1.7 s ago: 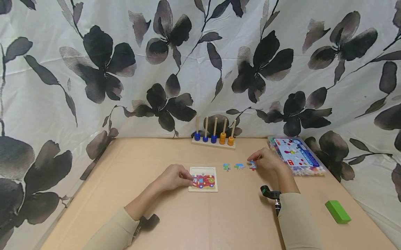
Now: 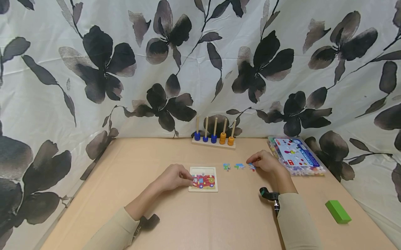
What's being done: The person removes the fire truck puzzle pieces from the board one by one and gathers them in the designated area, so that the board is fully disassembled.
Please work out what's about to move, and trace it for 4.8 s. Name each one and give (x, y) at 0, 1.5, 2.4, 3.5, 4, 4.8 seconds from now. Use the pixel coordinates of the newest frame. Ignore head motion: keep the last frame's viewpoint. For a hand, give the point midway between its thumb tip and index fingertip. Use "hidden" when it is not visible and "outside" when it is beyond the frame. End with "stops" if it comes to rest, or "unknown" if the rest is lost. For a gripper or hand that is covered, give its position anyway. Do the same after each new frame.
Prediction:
right hand: (250, 164) (223, 162) (205, 172) (194, 178) stops

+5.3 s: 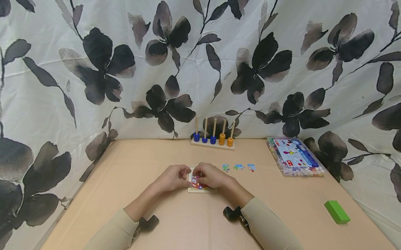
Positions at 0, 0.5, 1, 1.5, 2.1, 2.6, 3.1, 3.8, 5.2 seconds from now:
red and white fire truck puzzle piece: (194, 181) (194, 180) (195, 179) (196, 178) (198, 177) (203, 174) (210, 170) (224, 164) (228, 174)
right hand: (193, 179) (193, 179) (194, 179) (195, 178) (198, 175) (203, 172) (210, 168) (224, 163) (229, 172)

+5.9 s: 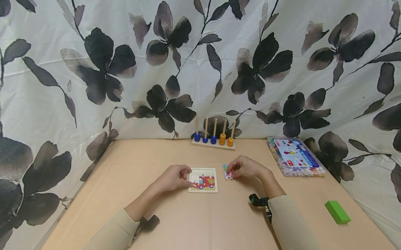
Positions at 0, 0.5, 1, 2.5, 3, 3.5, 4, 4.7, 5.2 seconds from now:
right hand: (229, 177) (229, 177) (229, 178) (227, 172) (222, 166) (214, 167) (207, 171) (201, 176) (200, 180)

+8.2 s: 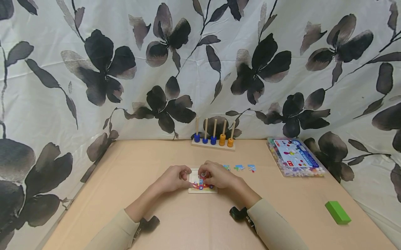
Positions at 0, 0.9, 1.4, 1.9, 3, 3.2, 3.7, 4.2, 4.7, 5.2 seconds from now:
red puzzle piece with blue window: (202, 181) (202, 181) (203, 181) (204, 179) (223, 176) (227, 175) (234, 173) (239, 175) (240, 177) (240, 178)
right hand: (199, 180) (199, 179) (200, 178) (202, 177) (222, 172) (226, 172) (234, 170) (237, 172) (239, 175) (239, 177)

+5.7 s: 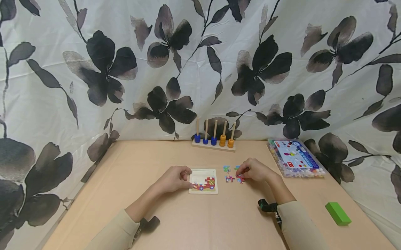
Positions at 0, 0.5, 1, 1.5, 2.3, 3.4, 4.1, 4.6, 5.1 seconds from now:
right hand: (238, 177) (238, 177) (238, 177) (238, 173) (232, 167) (218, 171) (211, 177) (209, 180) (207, 181)

